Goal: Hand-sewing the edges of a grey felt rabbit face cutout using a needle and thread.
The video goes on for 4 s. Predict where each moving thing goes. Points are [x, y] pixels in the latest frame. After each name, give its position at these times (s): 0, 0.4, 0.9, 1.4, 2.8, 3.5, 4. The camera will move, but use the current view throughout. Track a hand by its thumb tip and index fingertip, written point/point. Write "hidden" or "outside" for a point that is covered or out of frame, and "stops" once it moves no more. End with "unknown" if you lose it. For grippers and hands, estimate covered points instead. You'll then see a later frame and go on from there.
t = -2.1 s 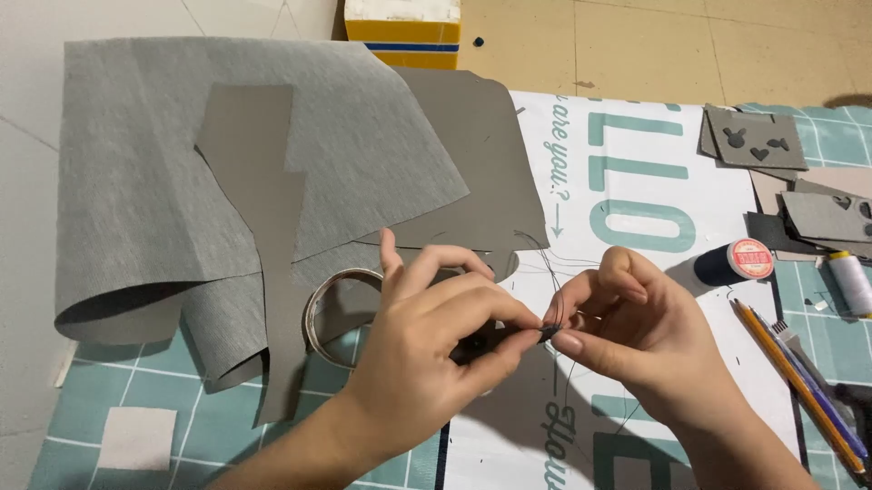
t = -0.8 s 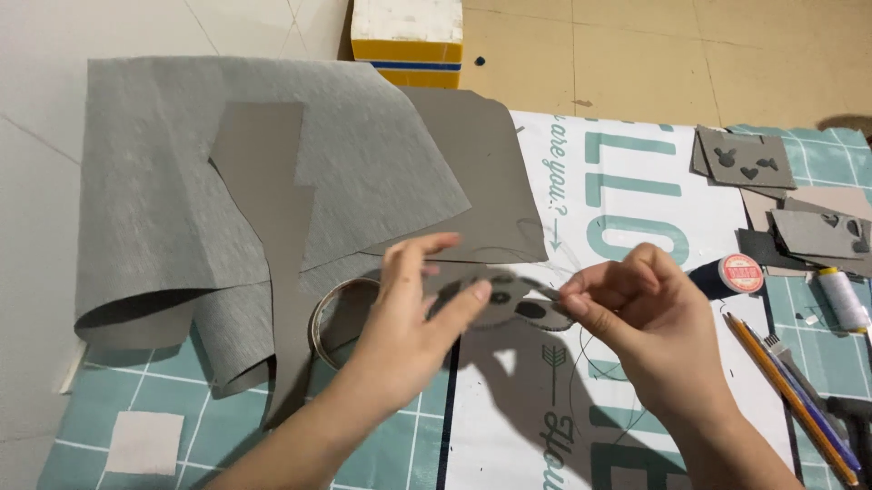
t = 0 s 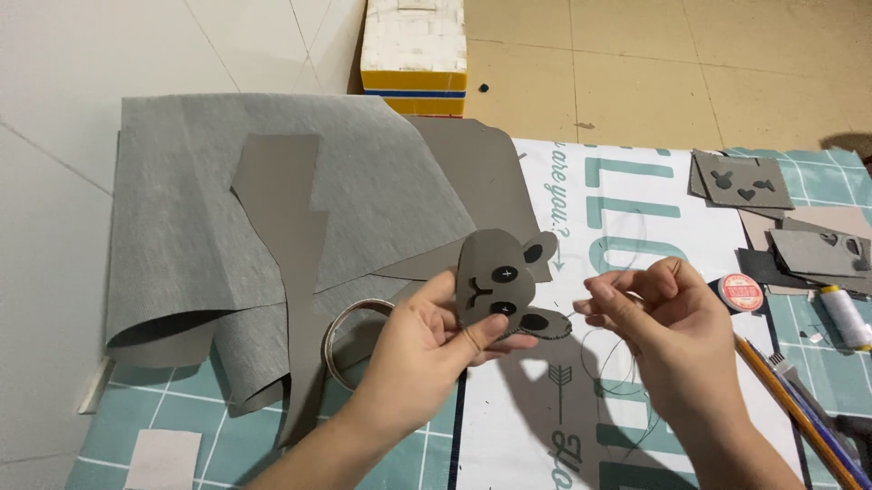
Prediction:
grey felt rabbit face cutout: [496, 283] [496, 285] [500, 292] [495, 307] [471, 335] [481, 316] [479, 377]
sewing needle with black thread: [572, 314] [571, 323] [555, 331] [535, 356] [571, 412] [568, 394] [554, 386]
left hand: [504, 317]/[510, 283] [503, 318]/[505, 302] [495, 317]/[460, 236] [533, 367]/[516, 360] [532, 372]/[535, 392] [545, 379]/[542, 383] [530, 394]/[538, 390]
right hand: [601, 292]/[663, 298] [650, 293]/[695, 309] [567, 330]/[625, 341] [546, 362]/[612, 364] [611, 384]/[582, 391] [587, 380]/[582, 380] [574, 388]/[568, 382]

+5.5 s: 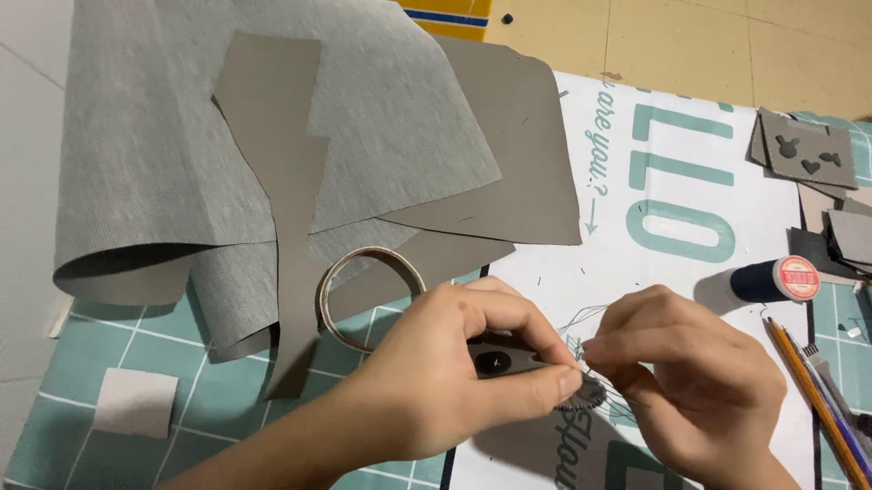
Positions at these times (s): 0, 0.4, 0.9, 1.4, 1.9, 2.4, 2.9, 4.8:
grey felt rabbit face cutout: [504, 359] [511, 356] [499, 329] [508, 340] [507, 359] [505, 373] [504, 367] [471, 336]
sewing needle with black thread: [582, 363] [583, 358] [570, 335] [574, 340] [570, 328] [576, 344] [575, 334] [523, 306]
left hand: [573, 384]/[572, 378] [577, 372]/[566, 377] [556, 334]/[552, 346] [564, 348]/[555, 358] [555, 327]/[549, 338] [566, 348]/[557, 358] [561, 340]/[549, 351] [496, 311]/[462, 330]
right hand: [619, 356]/[595, 358] [612, 359]/[593, 361] [584, 348]/[578, 341] [593, 355]/[581, 347] [581, 344]/[564, 334] [593, 368]/[578, 354] [598, 355]/[580, 347] [798, 251]/[782, 275]

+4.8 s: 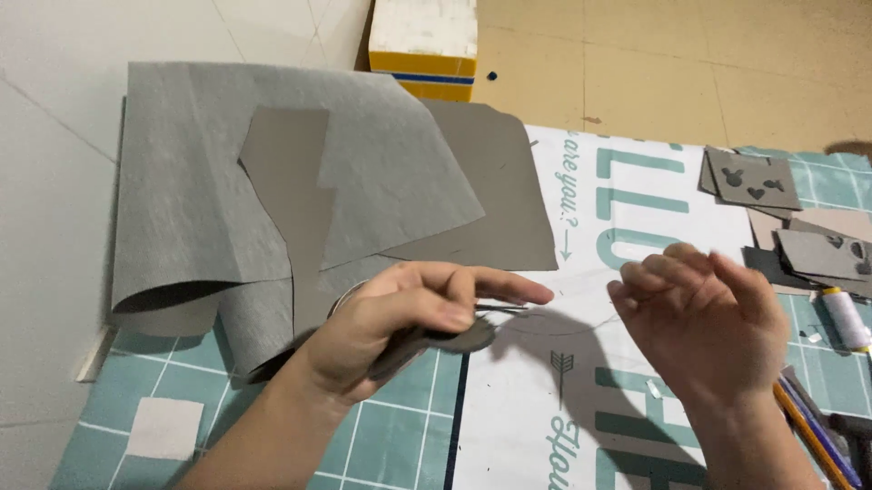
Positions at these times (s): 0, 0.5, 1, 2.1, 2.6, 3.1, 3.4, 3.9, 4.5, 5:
grey felt rabbit face cutout: [450, 335] [401, 427] [495, 388] [496, 407] [489, 394] [484, 408] [485, 401] [478, 393] [467, 386] [476, 402]
sewing needle with black thread: [488, 309] [341, 442] [547, 356] [556, 377] [536, 368] [656, 288] [826, 234] hidden hidden hidden
left hand: [467, 314]/[443, 331] [376, 435]/[374, 424] [539, 359]/[522, 375] [547, 380]/[533, 392] [529, 361]/[515, 376] [535, 392]/[522, 404] [529, 390]/[519, 399] [523, 378]/[506, 388] [511, 373]/[504, 382] [522, 387]/[497, 395]
right hand: [718, 262]/[708, 282] [615, 252]/[613, 253] [600, 338]/[589, 311] [583, 347]/[578, 384] [557, 355]/[553, 374] [660, 281]/[662, 292] [745, 287]/[794, 262] unknown

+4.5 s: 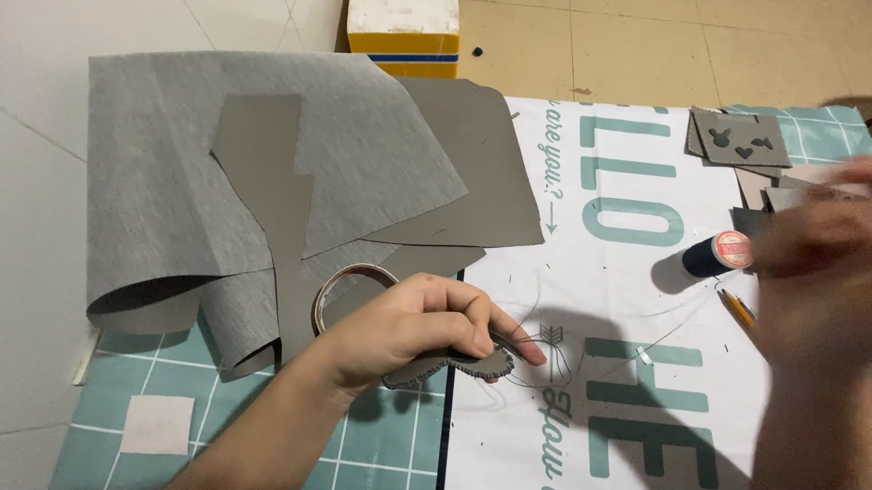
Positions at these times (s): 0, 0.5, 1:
grey felt rabbit face cutout: [447, 362] [459, 378] [464, 375]
left hand: [491, 346]/[484, 356] [505, 360]/[480, 370] [505, 359]/[498, 370]
right hand: [799, 236]/[797, 206] [563, 411]/[535, 307] [581, 330]/[584, 332]

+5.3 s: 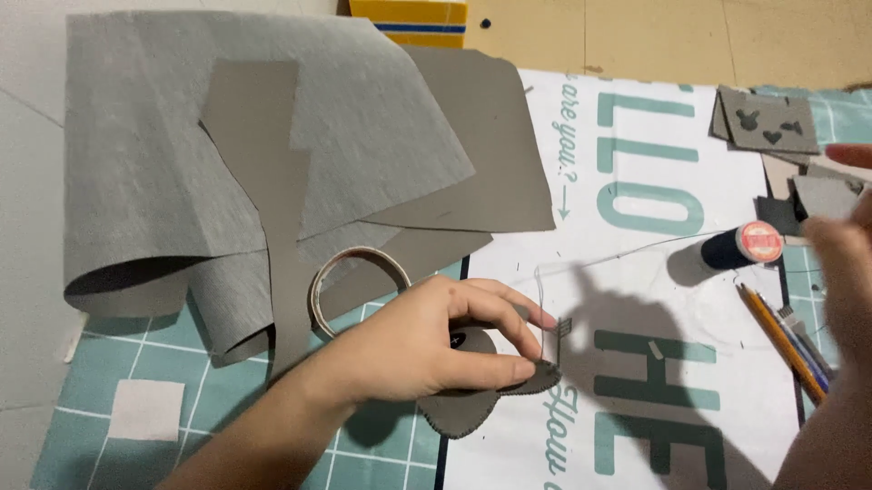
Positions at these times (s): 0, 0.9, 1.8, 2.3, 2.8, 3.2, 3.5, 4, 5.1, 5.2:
grey felt rabbit face cutout: [470, 381] [472, 361] [488, 244] [474, 232] [496, 252] [507, 266] [493, 251] [502, 262] [487, 369] [498, 362]
sewing needle with black thread: hidden [547, 328] [564, 295] [602, 268] [686, 255] [574, 323] [567, 337] [575, 339] [590, 376] [590, 374]
left hand: [526, 372]/[534, 368] [524, 342]/[530, 339] [523, 293]/[524, 275] [506, 281]/[514, 260] [533, 315]/[536, 294] [544, 331]/[535, 307] [545, 331]/[538, 306] [552, 343]/[552, 318] [516, 322]/[554, 371] [527, 322]/[557, 366]
right hand: [816, 218]/[825, 153] [560, 331]/[560, 350] [580, 301]/[569, 304] [617, 269]/[619, 271] [748, 259]/[743, 209] [626, 286]/[589, 313] [603, 307]/[573, 308] [611, 321]/[596, 319] [601, 351]/[601, 354] [632, 336]/[605, 358]

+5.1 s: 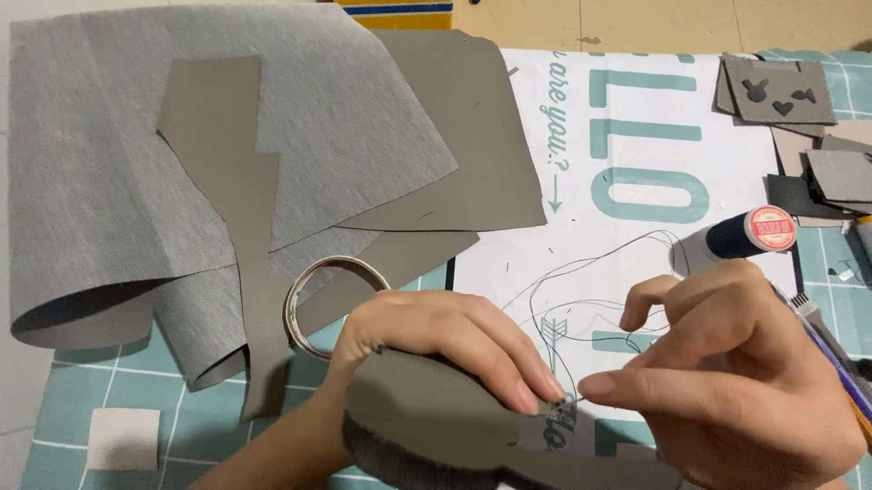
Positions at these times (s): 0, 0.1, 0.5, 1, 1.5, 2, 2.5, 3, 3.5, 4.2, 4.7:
grey felt rabbit face cutout: [443, 415] [456, 406] [467, 281] [469, 280] [462, 268] [456, 255] [442, 249] [435, 251] [393, 232] [456, 283] [465, 291]
sewing needle with black thread: [575, 399] [575, 397] [561, 367] [555, 358] [537, 323] [526, 311] [520, 302] [513, 297] [460, 288] [511, 337] [511, 342]
left hand: [471, 361]/[525, 409] [485, 360]/[529, 402] [524, 379]/[519, 356] [529, 365]/[518, 338] [519, 337]/[516, 326] [507, 321]/[505, 308] [497, 306]/[494, 288] [493, 299]/[488, 281] [444, 282]/[444, 277] [502, 339]/[503, 338] [511, 347]/[513, 350]
right hand: [587, 369]/[587, 374] [622, 352]/[591, 379] [588, 361]/[575, 349] [562, 352]/[564, 357] [542, 338]/[542, 340] [539, 318]/[532, 321] [529, 322]/[519, 316] [564, 286]/[534, 285] [589, 258]/[581, 262] [521, 345]/[529, 337] [525, 343]/[528, 344]

